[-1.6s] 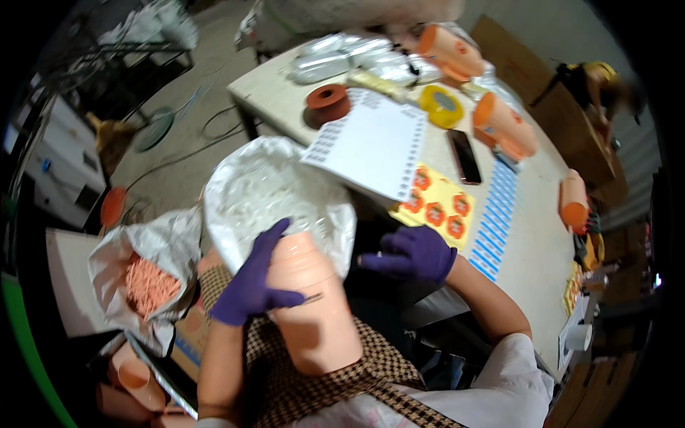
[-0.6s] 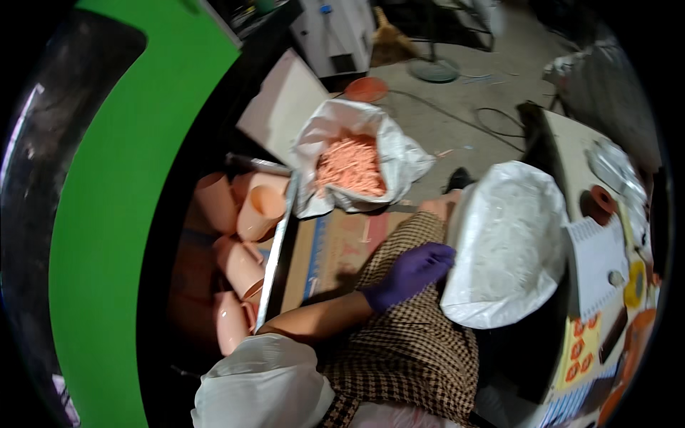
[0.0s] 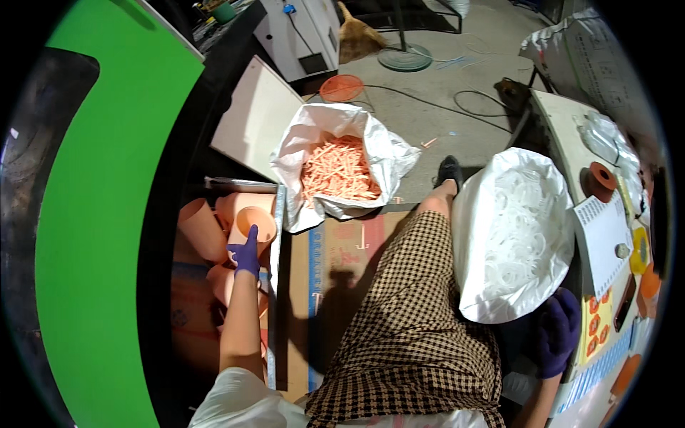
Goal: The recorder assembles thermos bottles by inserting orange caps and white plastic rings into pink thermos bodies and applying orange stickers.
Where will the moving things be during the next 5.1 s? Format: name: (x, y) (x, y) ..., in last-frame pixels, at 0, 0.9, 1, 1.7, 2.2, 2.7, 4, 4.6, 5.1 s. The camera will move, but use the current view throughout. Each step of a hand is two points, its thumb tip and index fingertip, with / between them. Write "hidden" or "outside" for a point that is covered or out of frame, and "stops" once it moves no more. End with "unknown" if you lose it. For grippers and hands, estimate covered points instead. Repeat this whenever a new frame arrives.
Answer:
pink thermos body: (252, 229) (450, 304) (430, 274) (378, 269) (367, 278) (265, 158) (364, 282) (453, 309) (575, 388)
white plastic ring: hidden hidden hidden hidden hidden hidden (442, 284) (389, 297) hidden
left hand: (249, 231)/(227, 248) (333, 273)/(337, 254) (328, 273)/(316, 244) (409, 285)/(384, 238) (399, 296)/(391, 264) (252, 171)/(176, 150) (382, 306)/(374, 252) (390, 321)/(402, 278) (421, 349)/(443, 328)
right hand: (543, 329)/(551, 301) (460, 337)/(506, 280) (467, 304)/(515, 261) (435, 307)/(436, 278) (385, 308)/(382, 293) (497, 245)/(494, 238) (434, 308)/(435, 296) (380, 312)/(378, 299) (489, 375)/(499, 361)

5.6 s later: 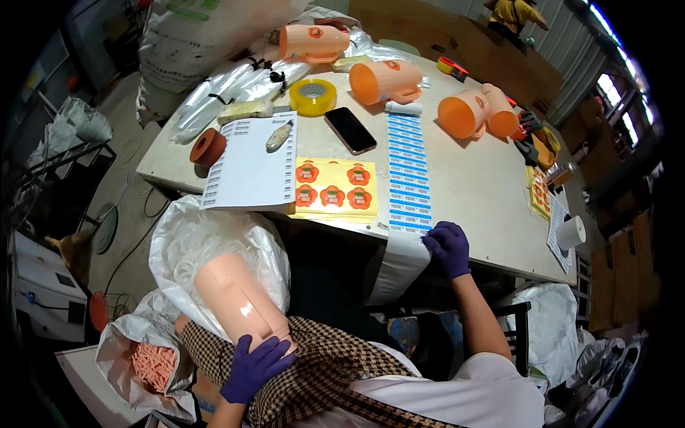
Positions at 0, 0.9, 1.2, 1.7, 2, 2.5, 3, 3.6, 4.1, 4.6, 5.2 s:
pink thermos body: (244, 305) (235, 310) (146, 239) (191, 168) (191, 173) (246, 351) (244, 350) (239, 344) (232, 288) (221, 283) (221, 283)
small knife with wrapped handle: (279, 137) (279, 137) (285, 134) (258, 148) (259, 145) (252, 216) (255, 345) (303, 252) (336, 190) (328, 191) (281, 237)
orange flower sticker: hidden hidden hidden hidden hidden hidden hidden hidden (332, 200) (325, 204) (270, 247)
left hand: (278, 361)/(290, 354) (259, 365)/(251, 350) (138, 272)/(115, 271) (184, 166)/(159, 171) (184, 168)/(157, 172) (190, 300)/(198, 294) (181, 308)/(184, 296) (177, 294)/(185, 285) (185, 268)/(183, 241) (317, 244)/(320, 212) (333, 267)/(339, 241)
right hand: (424, 240)/(429, 235) (225, 250)/(214, 218) (271, 134)/(286, 119) (253, 150)/(250, 141) (251, 148)/(255, 145) (274, 265)/(253, 247) (263, 354)/(229, 353) (271, 333)/(224, 322) (335, 198)/(333, 186) (326, 195)/(323, 186) (334, 168)/(328, 152)

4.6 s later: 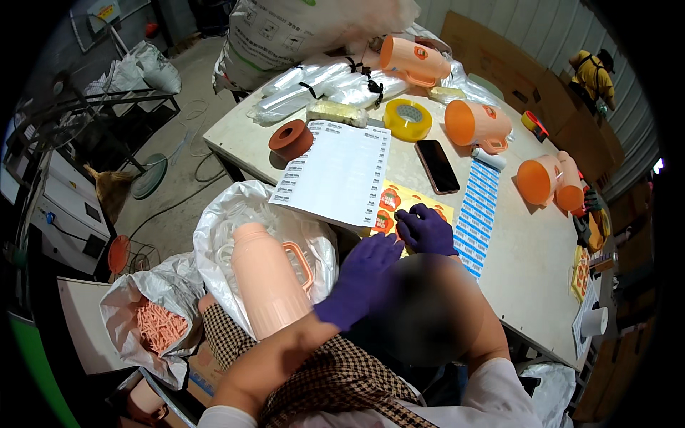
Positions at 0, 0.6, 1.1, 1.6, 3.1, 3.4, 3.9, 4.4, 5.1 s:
pink thermos body: (270, 280) (270, 280) (270, 280) (270, 282) hidden hidden hidden (550, 149) (550, 149)
pink thermos body: hidden hidden hidden hidden (161, 426) outside (222, 387) (212, 350) (229, 363)
small knife with wrapped handle: (407, 223) (355, 256) (300, 288) (310, 279) hidden hidden (414, 219) stops
orange flower sticker: (398, 233) (335, 262) (271, 288) (281, 280) hidden hidden hidden hidden hidden
left hand: (382, 272)/(397, 243) (388, 299)/(404, 276) (255, 273)/(265, 277) (273, 270)/(258, 266) outside outside (214, 396)/(215, 373) (178, 362)/(176, 346) (260, 365)/(218, 351)
right hand: (403, 224)/(401, 214) (426, 205)/(425, 187) (308, 300)/(282, 292) (308, 292)/(287, 283) (423, 199)/(421, 182) (406, 199)/(406, 175) (269, 366)/(254, 283) (274, 340)/(256, 328) (266, 372)/(250, 366)

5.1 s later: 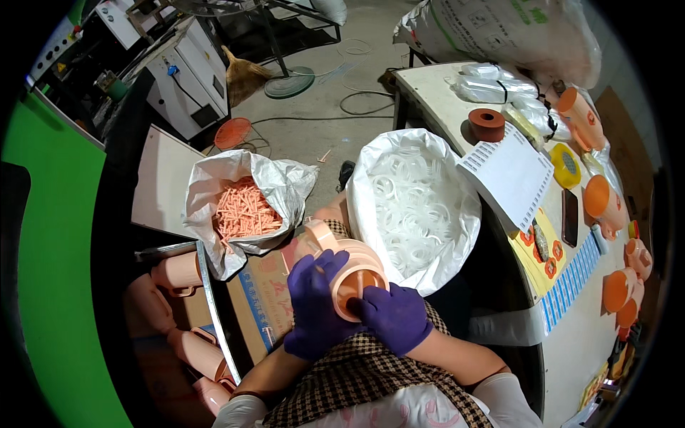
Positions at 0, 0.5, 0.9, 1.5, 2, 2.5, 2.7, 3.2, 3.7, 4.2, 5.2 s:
pink thermos body: (348, 278) (202, 202) (223, 230) (290, 282) (292, 282) (311, 275) (335, 247) (398, 259) (396, 266) (393, 251) (423, 270)
small knife with wrapped handle: (541, 242) (541, 242) (541, 242) (541, 242) (541, 242) (541, 242) (541, 242) (541, 242) (541, 242) (541, 242) (562, 266)
white plastic ring: hidden hidden (452, 219) (349, 280) (317, 293) hidden hidden hidden hidden hidden hidden
small blue label: hidden hidden hidden hidden hidden hidden hidden hidden (425, 224) (438, 211) (439, 285)
left hand: (373, 295)/(347, 261) (179, 203)/(125, 194) (229, 243)/(166, 222) (311, 300)/(284, 263) (335, 309)/(313, 263) (348, 309)/(336, 271) (354, 319)/(356, 292) (387, 335)/(396, 325) (380, 319)/(401, 325) (347, 290)/(351, 267) (506, 254)/(528, 240)
right hand: (366, 305)/(357, 291) (393, 226)/(390, 211) (445, 221)/(446, 214) (349, 300)/(352, 293) (324, 302)/(317, 294) (328, 308)/(316, 303) (449, 308)/(453, 294) (537, 304)/(543, 305) (435, 220)/(439, 221) (451, 205)/(459, 190) (554, 266)/(563, 253)

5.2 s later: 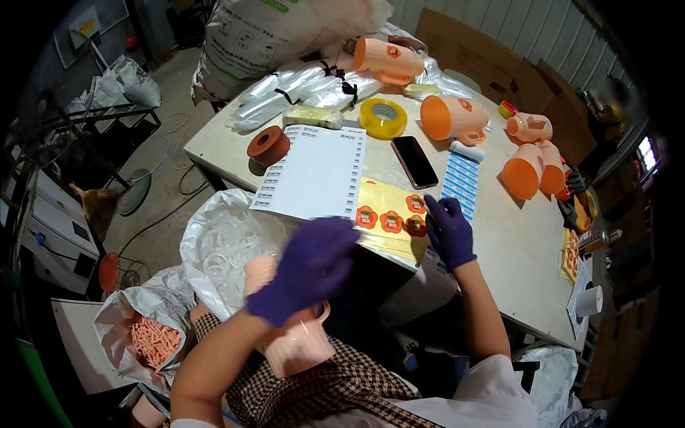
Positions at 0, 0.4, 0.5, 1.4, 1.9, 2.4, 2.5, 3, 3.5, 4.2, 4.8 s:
pink thermos body: (289, 318) (289, 318) (289, 318) (289, 318) (299, 314) (275, 333) (281, 341) (289, 336) (289, 333) (286, 338) (259, 344)
small knife with wrapped handle: (437, 212) (439, 222) (436, 220) (312, 322) (330, 343) (344, 158) (338, 148) (322, 222) (300, 330) (297, 332) (382, 152)
orange flower sticker: (416, 226) (416, 226) (420, 228) (272, 316) (290, 320) (297, 335) (307, 349) (308, 333) hidden hidden (263, 336)
small blue label: (312, 318) (331, 341) (331, 341) hidden hidden hidden hidden hidden hidden hidden hidden
left hand: (343, 260)/(356, 233) (413, 259)/(422, 241) (411, 258)/(421, 245) (211, 309)/(207, 289) (287, 283)/(262, 256) (250, 272)/(242, 266) (260, 282)/(248, 274) (257, 281)/(255, 276) (254, 284)/(257, 272) (271, 322)/(250, 278) (196, 309)/(207, 306)
right hand: (426, 219)/(427, 201) (432, 228)/(430, 216) (430, 226)/(427, 214) (311, 334)/(291, 322) (331, 354)/(316, 329) (339, 164)/(338, 154) (330, 150)/(332, 147) (354, 117)/(351, 115) (306, 339)/(285, 328) (314, 336)/(283, 324) (322, 376)/(280, 334)

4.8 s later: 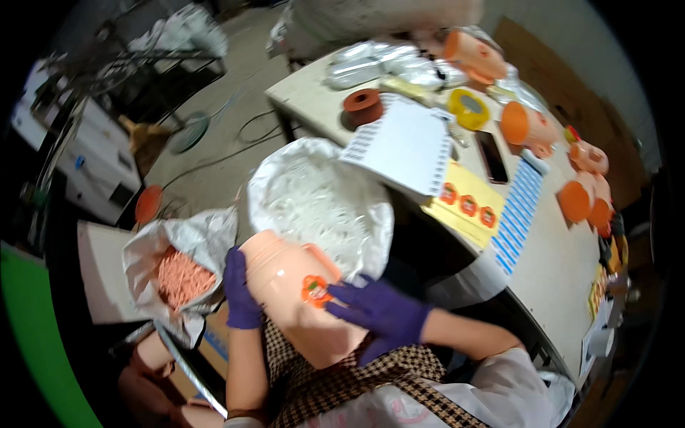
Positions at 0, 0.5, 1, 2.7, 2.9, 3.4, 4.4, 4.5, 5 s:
pink thermos body: (303, 300) (517, 184) hidden hidden hidden hidden hidden hidden hidden
pink thermos body: hidden hidden outside outside outside (195, 326) (111, 269) (130, 277) (206, 313)
white plastic ring: hidden hidden hidden hidden hidden hidden hidden (366, 233) (312, 259)
left hand: (242, 253)/(255, 253) (292, 245)/(295, 227) (222, 369)/(220, 365) outside outside (234, 322)/(201, 305) (120, 279)/(67, 293) (156, 286)/(95, 296) (254, 320)/(218, 298)
right hand: (364, 341)/(335, 290) (502, 234)/(505, 222) (485, 209)/(491, 196) (350, 298)/(334, 288) (351, 305)/(336, 295) (304, 340)/(277, 333) (355, 229)/(358, 221) (367, 236)/(370, 232) (307, 279)/(306, 266)

